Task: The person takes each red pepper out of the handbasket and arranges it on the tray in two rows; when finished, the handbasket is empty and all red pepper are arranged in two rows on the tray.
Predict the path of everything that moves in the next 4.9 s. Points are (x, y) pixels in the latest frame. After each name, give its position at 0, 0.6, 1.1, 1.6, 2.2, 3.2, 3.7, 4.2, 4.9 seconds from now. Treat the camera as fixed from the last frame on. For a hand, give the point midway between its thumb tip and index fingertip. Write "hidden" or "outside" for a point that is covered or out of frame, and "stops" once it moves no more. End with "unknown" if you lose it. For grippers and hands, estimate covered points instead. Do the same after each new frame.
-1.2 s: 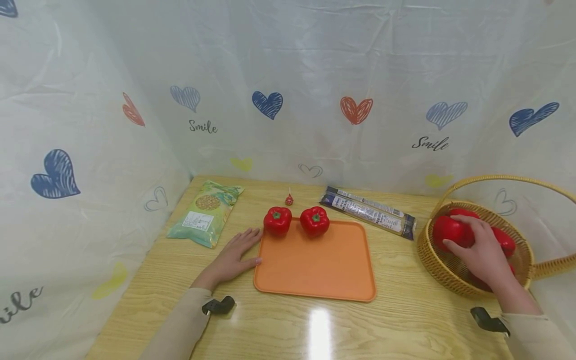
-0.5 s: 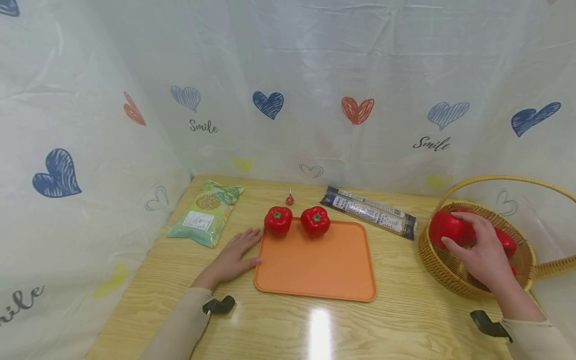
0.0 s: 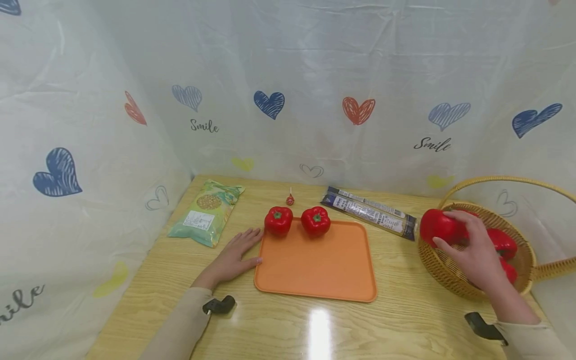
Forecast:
red bell pepper: (438, 228) (420, 231) (401, 233) (381, 233) (363, 229) (355, 227) stops
right hand: (442, 229) (421, 234) (401, 236) (380, 237) (361, 233) (352, 231) stops

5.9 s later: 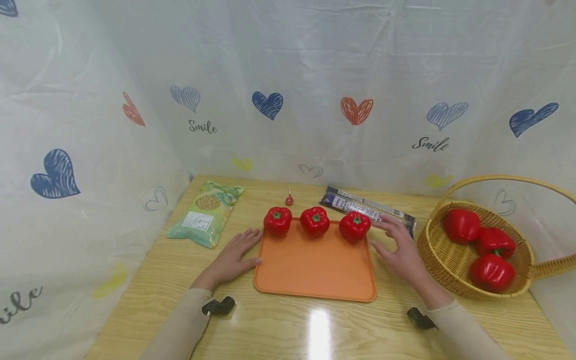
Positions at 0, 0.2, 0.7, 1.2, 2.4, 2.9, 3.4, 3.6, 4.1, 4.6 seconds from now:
right hand: (373, 236) (380, 236) (399, 235) (422, 230) (463, 212) (466, 213) (458, 215) (455, 218) (453, 222) (450, 225)

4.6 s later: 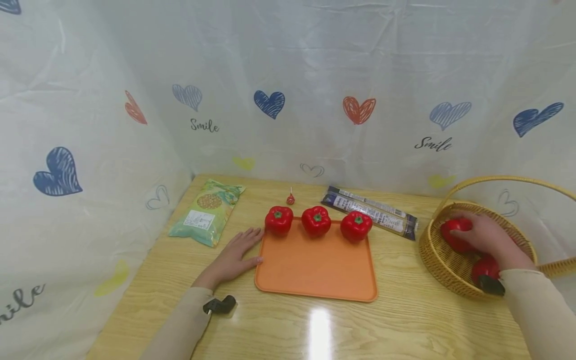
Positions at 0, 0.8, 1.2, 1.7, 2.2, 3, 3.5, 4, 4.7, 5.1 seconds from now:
red bell pepper: (458, 234) (461, 236) (464, 236) (466, 234) (465, 234) (456, 236) (440, 238) (426, 238) (403, 242) (389, 243)
right hand: (452, 225) (456, 228) (461, 229) (467, 227) (467, 232) (461, 236) (448, 239) (431, 241) (409, 245) (393, 248)

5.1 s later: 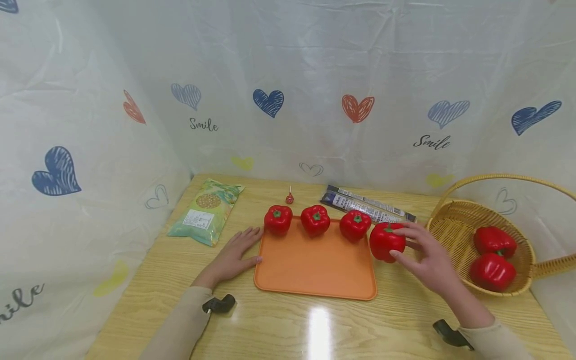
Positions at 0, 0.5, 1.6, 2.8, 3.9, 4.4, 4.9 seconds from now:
red bell pepper: (388, 242) (370, 244) (327, 250) (288, 249) (280, 248) stops
right hand: (392, 246) (375, 250) (328, 256) (288, 256) (280, 258) stops

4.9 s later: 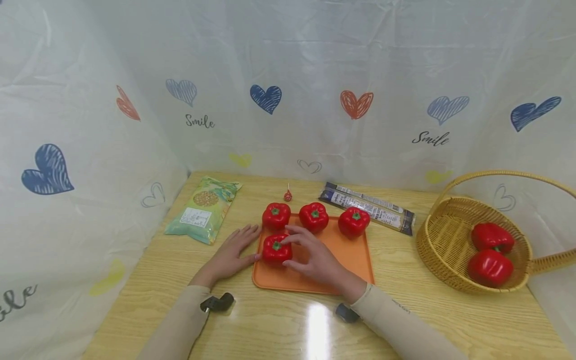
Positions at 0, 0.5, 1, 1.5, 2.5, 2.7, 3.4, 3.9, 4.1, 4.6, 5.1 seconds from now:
right hand: (279, 256) (282, 255) (293, 252) (312, 251) (358, 250) (371, 247) (418, 246) (452, 242) (461, 242) (483, 242) (473, 242)

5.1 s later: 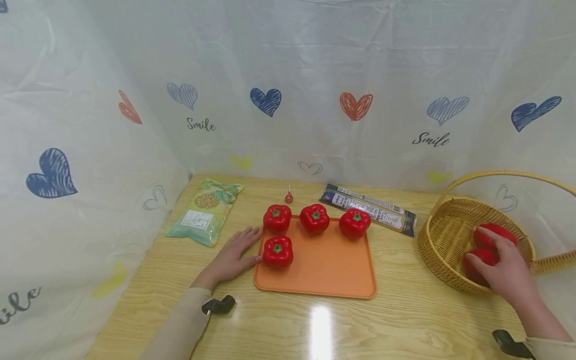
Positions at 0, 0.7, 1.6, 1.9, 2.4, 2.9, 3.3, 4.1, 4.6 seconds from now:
red bell pepper: (481, 266) (476, 266) (471, 259) (472, 259) (475, 260) (475, 261) (471, 256) (467, 247) (458, 243)
right hand: (475, 242) (475, 254) (471, 251) (472, 251) (477, 253) (478, 254) (472, 251) (469, 246) (460, 243)

